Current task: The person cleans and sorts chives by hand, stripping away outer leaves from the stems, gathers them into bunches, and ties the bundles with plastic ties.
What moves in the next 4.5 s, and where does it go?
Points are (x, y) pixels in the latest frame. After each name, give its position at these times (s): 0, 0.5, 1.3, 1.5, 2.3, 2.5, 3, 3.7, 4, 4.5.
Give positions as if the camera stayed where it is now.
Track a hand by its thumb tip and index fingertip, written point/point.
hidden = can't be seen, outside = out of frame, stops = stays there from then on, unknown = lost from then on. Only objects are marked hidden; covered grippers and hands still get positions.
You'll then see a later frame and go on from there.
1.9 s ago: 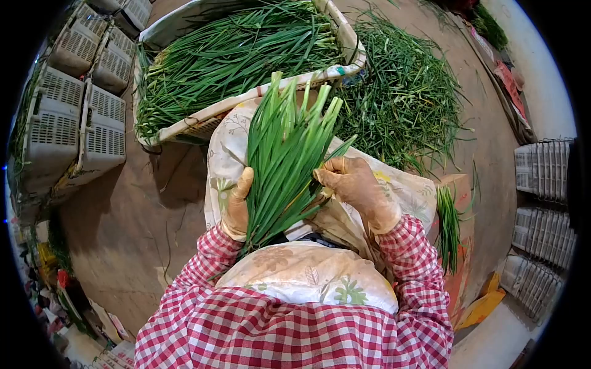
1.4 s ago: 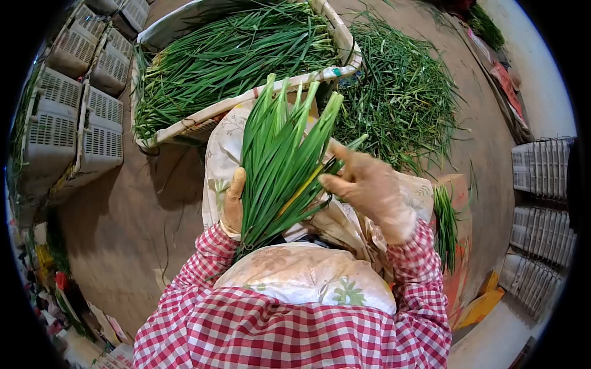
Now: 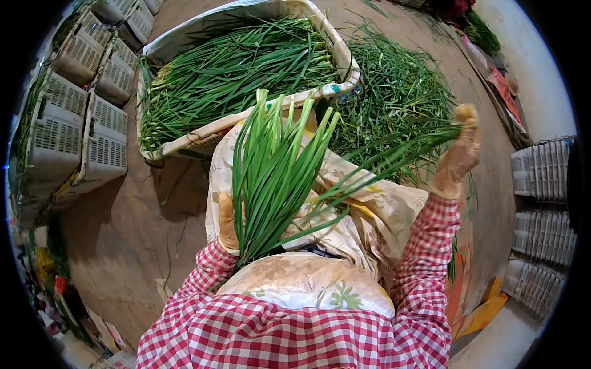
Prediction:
bunch of green chives: (275, 175) (289, 180) (320, 185) (322, 190) (291, 178) (326, 163) (425, 141) (508, 86) (527, 122) (538, 252)
left hand: (218, 194)/(259, 178) (230, 212)/(274, 190) (287, 232)/(302, 207) (288, 232)/(305, 207) (258, 214)/(278, 196) (303, 207)/(308, 182) (360, 197)/(373, 159) (323, 206)/(329, 196) (326, 198)/(329, 194) (291, 113)/(279, 73)
right hand: (466, 120)/(458, 109) (344, 166)/(343, 143) (367, 119)/(358, 101) (347, 155)/(338, 150) (393, 114)/(379, 122) (380, 132)/(342, 124) (445, 92)/(433, 79) (543, 68)/(538, 67) unknown

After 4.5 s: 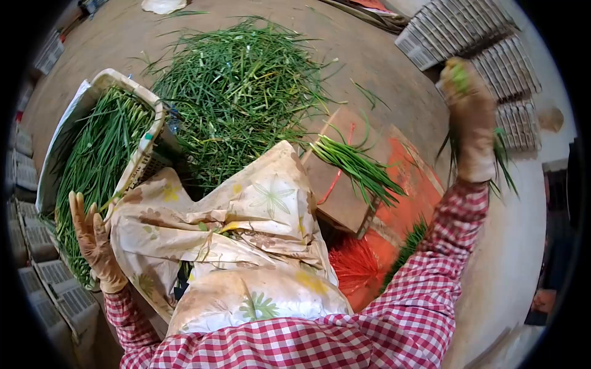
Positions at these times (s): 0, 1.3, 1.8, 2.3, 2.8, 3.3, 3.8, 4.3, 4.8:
bunch of green chives: (466, 115) (357, 171) stops
bunch of green chives: hidden hidden (122, 138) (117, 130) (56, 155) (25, 143) (60, 183) (108, 267) (123, 275)
left hand: (95, 217)/(74, 197) (107, 157)/(98, 147) (128, 144)/(111, 138) (116, 143)/(114, 138) (58, 156)/(63, 141) unknown
right hand: (447, 71)/(451, 68) (261, 126)/(266, 105) (172, 174)/(171, 159) (171, 162)/(171, 151) (114, 133)/(117, 112) (84, 184)/(68, 113) (202, 194)/(201, 169) (131, 245)/(127, 212) (196, 116)/(195, 93)

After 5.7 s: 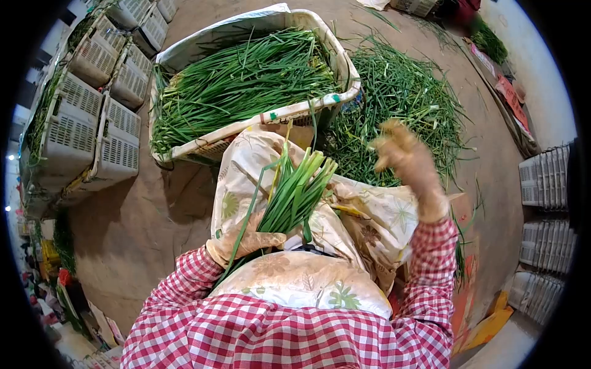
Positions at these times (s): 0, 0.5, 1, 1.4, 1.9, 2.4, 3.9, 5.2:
bunch of green chives: (291, 198) (301, 206) (306, 204) (299, 200) (309, 187) (305, 164) (346, 201) (441, 236)
left hand: (287, 239)/(291, 215) (281, 239)/(286, 199) (289, 237)/(292, 202) (278, 223)/(281, 181) (297, 234)/(299, 187) (313, 193)/(313, 164) (331, 112)/(340, 95) (269, 56)/(284, 53)
right hand: (385, 139)/(393, 124) (390, 141)/(388, 116) (392, 129)/(388, 129) (353, 187)/(345, 189) (371, 166)/(365, 167) (360, 164)/(349, 153) (361, 187)/(390, 152) (444, 240)/(467, 229)

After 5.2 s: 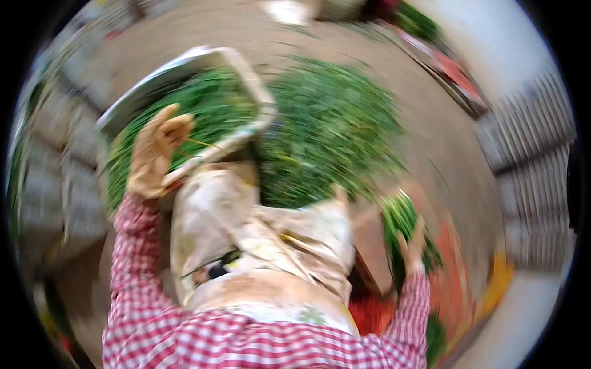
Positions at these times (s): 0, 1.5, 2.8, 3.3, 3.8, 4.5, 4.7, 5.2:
bunch of green chives: (403, 229) hidden hidden hidden (351, 245) stops
thick bunch of green chives: hidden (144, 143) (166, 109) (165, 64) (193, 8) (221, 151) (174, 145) (219, 234)
left hand: (157, 120)/(174, 111) (114, 203)/(105, 202) (109, 175)/(95, 177) (151, 87)/(147, 62) (106, 6)/outside (214, 170)/(243, 160) (158, 190)/(176, 172) (200, 282)/(209, 280)
right hand: (401, 234)/(423, 215) (143, 187)/(127, 152) (160, 125)/(162, 119) (153, 89)/(152, 76) (160, 18)/outside (228, 250)/(218, 206) (240, 251)/(232, 211) (271, 169)/(248, 152)

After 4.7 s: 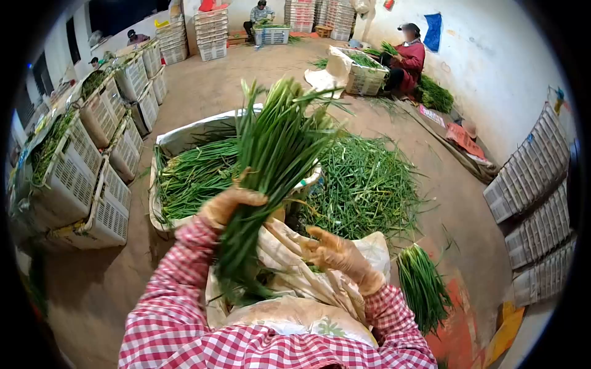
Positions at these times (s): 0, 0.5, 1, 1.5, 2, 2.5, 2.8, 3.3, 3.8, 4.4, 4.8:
thick bunch of green chives: (268, 175) (269, 264) (265, 260) (264, 261) (255, 259) (258, 254) (260, 260) (261, 261) (265, 256) (274, 258) (290, 253)
left hand: (259, 202)/(273, 193) (243, 303)/(254, 301) (245, 299)/(252, 299) (241, 295)/(247, 284) (227, 269)/(245, 264) (237, 279)/(247, 275) (235, 300)/(238, 289) (227, 280)/(242, 276) (248, 298)/(245, 272) (260, 293)/(251, 268) (277, 286)/(276, 267)
right hand: (325, 252)/(305, 233) (348, 201)/(318, 194) (389, 164)/(375, 169) (341, 197)/(341, 200) (311, 246)/(307, 235) (339, 210)/(350, 201) (291, 240)/(294, 231) (358, 186)/(354, 190) (297, 251)/(302, 243) (346, 202)/(348, 196) (291, 203)/(289, 197)

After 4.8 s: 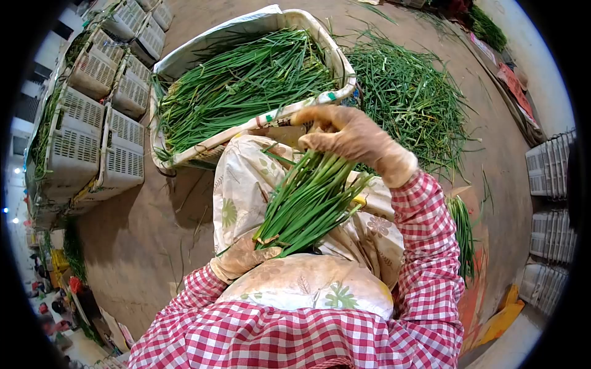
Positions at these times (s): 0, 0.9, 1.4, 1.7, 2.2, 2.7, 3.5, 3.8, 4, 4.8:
thick bunch of green chives: (305, 201) (288, 199) (287, 203) (287, 201) (312, 200) (320, 209) (302, 212) (287, 192) (323, 193) (289, 194)
left hand: (282, 251)/(286, 220) (264, 234)/(262, 219) (269, 236)/(270, 221) (272, 232)/(273, 217) (289, 242)/(294, 227) (289, 251)/(296, 230) (282, 253)/(295, 219) (269, 246)/(274, 210) (294, 246)/(286, 197) (243, 228)/(275, 203)
right hand: (305, 139)/(304, 125) (360, 150)/(360, 148) (341, 159)/(334, 153) (412, 116)/(408, 95) (336, 144)/(315, 116) (335, 148)/(333, 143) (445, 93)/(447, 86) (367, 180)/(358, 176) (323, 192)/(302, 179) (385, 151)/(349, 154)

